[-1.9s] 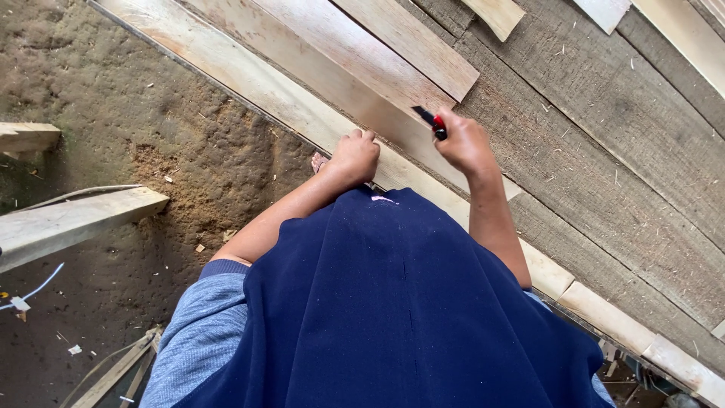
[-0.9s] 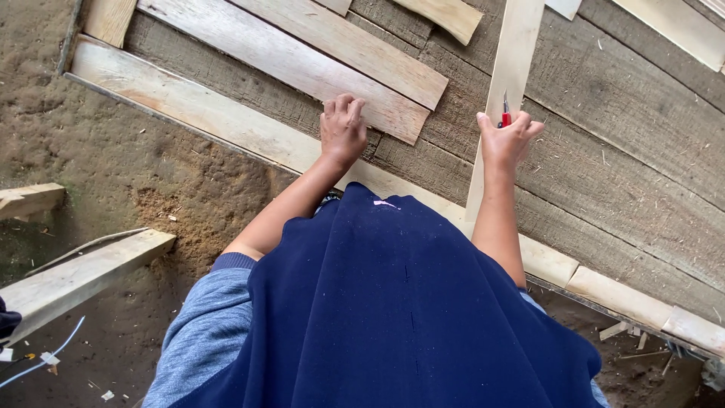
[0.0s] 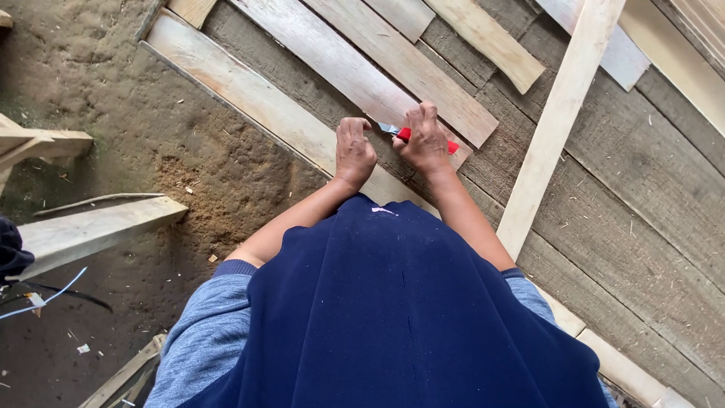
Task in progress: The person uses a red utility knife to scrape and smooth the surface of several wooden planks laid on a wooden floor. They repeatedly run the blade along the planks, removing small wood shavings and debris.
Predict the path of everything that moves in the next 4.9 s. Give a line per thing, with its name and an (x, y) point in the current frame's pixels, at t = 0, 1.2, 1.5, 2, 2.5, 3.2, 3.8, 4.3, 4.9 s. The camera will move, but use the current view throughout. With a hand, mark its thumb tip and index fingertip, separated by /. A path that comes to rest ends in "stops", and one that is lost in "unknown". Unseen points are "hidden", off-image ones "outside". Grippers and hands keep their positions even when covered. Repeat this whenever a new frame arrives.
red utility knife: (415, 138) (401, 161) (395, 161) (396, 161) (401, 157) (400, 157) (401, 152) (479, 173) (526, 198)
cream veneer strip: (563, 102) (563, 102) (563, 102) (563, 102) (563, 102) (563, 102) (563, 102) (563, 102) (555, 115)
whitish veneer strip with pink end: (340, 66) (319, 94) (312, 93) (314, 93) stops
left hand: (364, 142)/(369, 130) (360, 121)/(351, 97) (356, 124)/(345, 95) (357, 126)/(347, 97) (356, 126)/(346, 97) (356, 126)/(346, 97) (357, 126)/(345, 94) (435, 163)/(450, 149) (482, 183)/(501, 159)
right hand: (398, 139)/(410, 117) (384, 167)/(393, 142) (375, 164)/(387, 140) (373, 163)/(388, 140) (376, 154)/(396, 130) (381, 156)/(395, 134) (387, 153)/(394, 136) (468, 170)/(489, 157) (510, 186)/(555, 179)

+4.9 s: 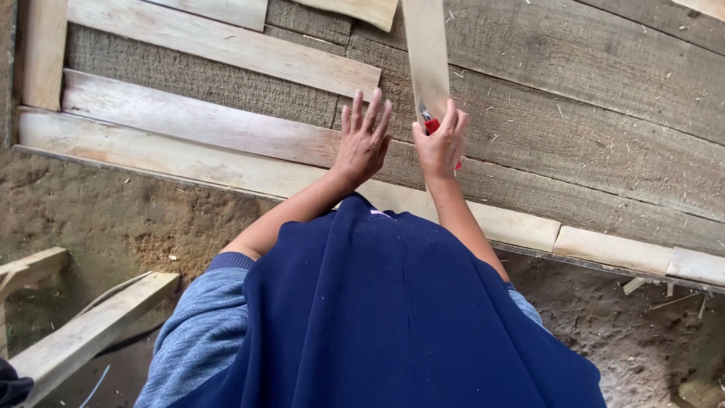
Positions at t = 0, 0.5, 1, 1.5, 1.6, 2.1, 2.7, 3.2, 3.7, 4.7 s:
red utility knife: (435, 130) (367, 129) (376, 132) (382, 130) (382, 129) (352, 117) (252, 101) (231, 94) stops
cream veneer strip: (426, 40) (287, 95) (291, 98) (295, 94) (295, 94) (289, 94) (275, 96) stops
left hand: (388, 135)/(390, 104) (315, 133)/(294, 99) (305, 125)/(280, 97) (304, 121)/(285, 95) (304, 121)/(286, 96) (297, 118)/(277, 92) (211, 100)/(185, 82) (197, 92)/(172, 75) (190, 89)/(168, 73) (198, 82)/(175, 59)
right hand: (416, 127)/(451, 100) (357, 137)/(348, 95) (363, 137)/(362, 96) (372, 137)/(371, 99) (372, 139)/(370, 99) (354, 124)/(351, 113) (250, 105)/(254, 100) (228, 97)/(235, 91) (229, 97)/(233, 93) (223, 95)/(229, 90)

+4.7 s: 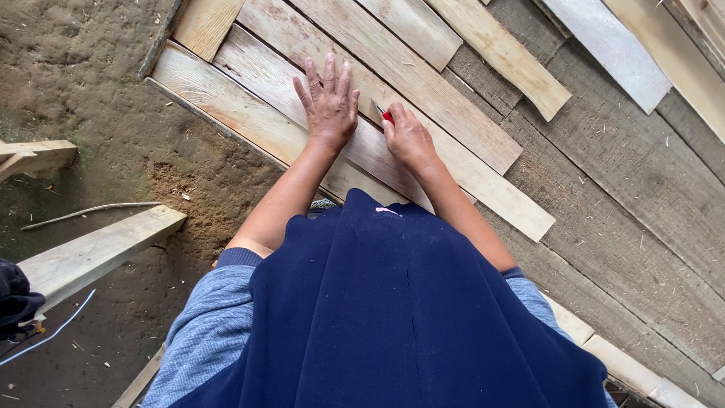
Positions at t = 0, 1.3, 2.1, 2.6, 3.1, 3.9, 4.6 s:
red utility knife: (387, 117) (434, 151) (484, 200) (486, 206) (488, 207) (506, 196) (456, 212)
cream veneer strip: (385, 108) (385, 108) (385, 108) (385, 108) (385, 108) (396, 107) (410, 127)
left hand: (358, 92)/(347, 61) (402, 127)/(405, 100) (433, 172)/(440, 148) (434, 171)/(438, 146) (434, 170)/(438, 145) (433, 160)/(435, 133) (448, 197)/(461, 176)
right hand: (384, 120)/(388, 116) (433, 153)/(436, 151) (470, 206)/(484, 200) (469, 209)/(480, 204) (470, 210)/(483, 206) (493, 204)/(516, 184) (445, 214)/(462, 202)

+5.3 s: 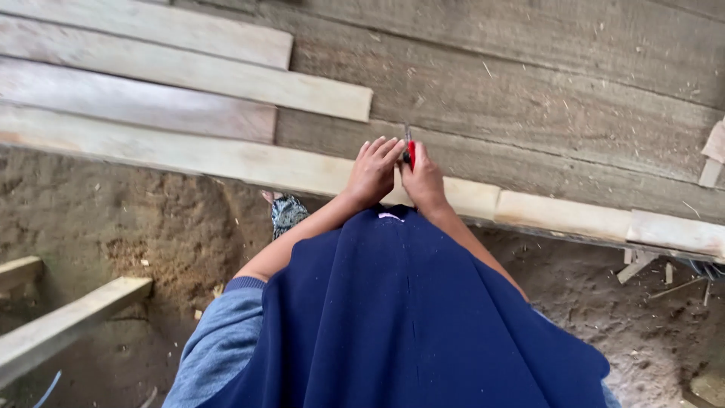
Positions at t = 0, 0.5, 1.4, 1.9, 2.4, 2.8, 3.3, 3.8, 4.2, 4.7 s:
red utility knife: (410, 152) (490, 183) (721, 247) outside outside outside outside outside outside outside
left hand: (392, 165)/(404, 143) (474, 197)/(482, 178) (716, 268)/outside outside outside outside outside outside outside outside
right hand: (402, 161)/(410, 146) (481, 186)/(488, 171) (713, 251)/(722, 246) outside outside outside outside outside outside outside

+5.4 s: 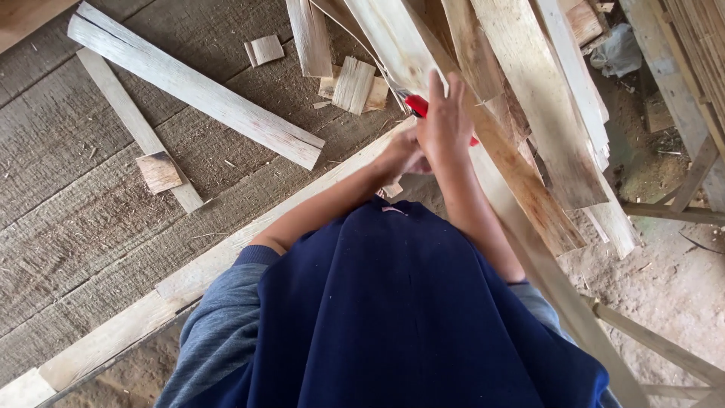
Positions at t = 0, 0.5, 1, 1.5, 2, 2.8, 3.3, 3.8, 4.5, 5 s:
red utility knife: (428, 113) (433, 97) (362, 129) (240, 182) (194, 165) (146, 161) (130, 120) (133, 182) (173, 187) (197, 150)
very long pale veneer strip: (462, 153) (476, 133) (409, 132) (290, 157) (254, 174) (232, 197) (207, 188) (176, 192) (178, 193) (211, 179)
small brown square wood piece: (159, 172) (159, 172) (159, 172) (159, 172) (159, 172) (155, 172) (131, 120) (141, 189) (121, 178) (121, 178)
left hand: (436, 137)/(440, 141) (397, 112)/(395, 93) (326, 129)/(330, 125) (234, 189)/(248, 188) (215, 209)/(205, 193) (187, 224)/(174, 216) (159, 216)/(166, 203) (143, 233)/(113, 208) (140, 243)/(95, 218) (159, 208)/(131, 187)
right hand: (426, 121)/(433, 74) (409, 106)/(438, 41) (361, 149)/(345, 92) (243, 199)/(211, 161) (201, 176)/(192, 162) (150, 176)/(153, 156) (133, 118)/(122, 114) (125, 192)/(127, 182) (183, 193)/(162, 176) (201, 159)/(193, 143)

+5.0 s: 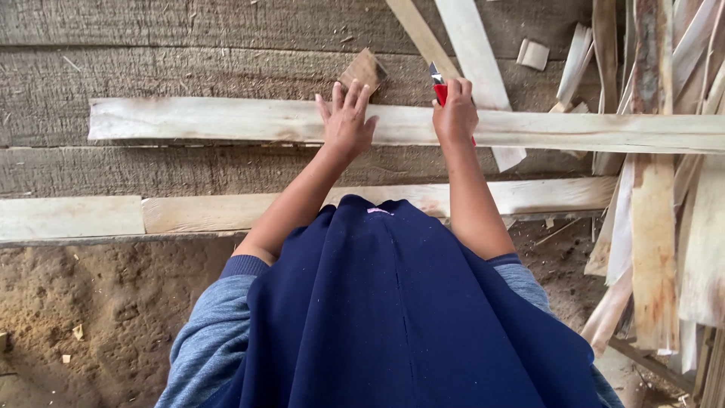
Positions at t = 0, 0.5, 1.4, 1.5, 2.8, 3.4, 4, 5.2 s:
red utility knife: (442, 94) (462, 52) (358, 136) (355, 144) (419, 175) (446, 166) (417, 159) (448, 129)
very long pale veneer strip: (436, 126) (434, 125) (378, 108) (371, 113) (378, 106) (383, 104) (397, 105) (392, 104)
narrow wooden slat: (417, 28) (435, 21) (324, 78) (312, 84) (407, 90) (448, 86) (404, 80) (400, 87)
left hand: (376, 121)/(368, 88) (383, 138)/(390, 99) (296, 119)/(325, 92) (304, 118)/(324, 101) (301, 106)/(321, 71) (367, 127)/(368, 88) (406, 123)/(403, 85) (399, 128)/(399, 88)
right hand: (436, 103)/(447, 87) (458, 61)/(466, 54) (331, 135)/(338, 140) (328, 142)/(342, 160) (392, 168)/(422, 153) (423, 152)/(455, 136) (399, 155)/(423, 125) (436, 109)/(443, 115)

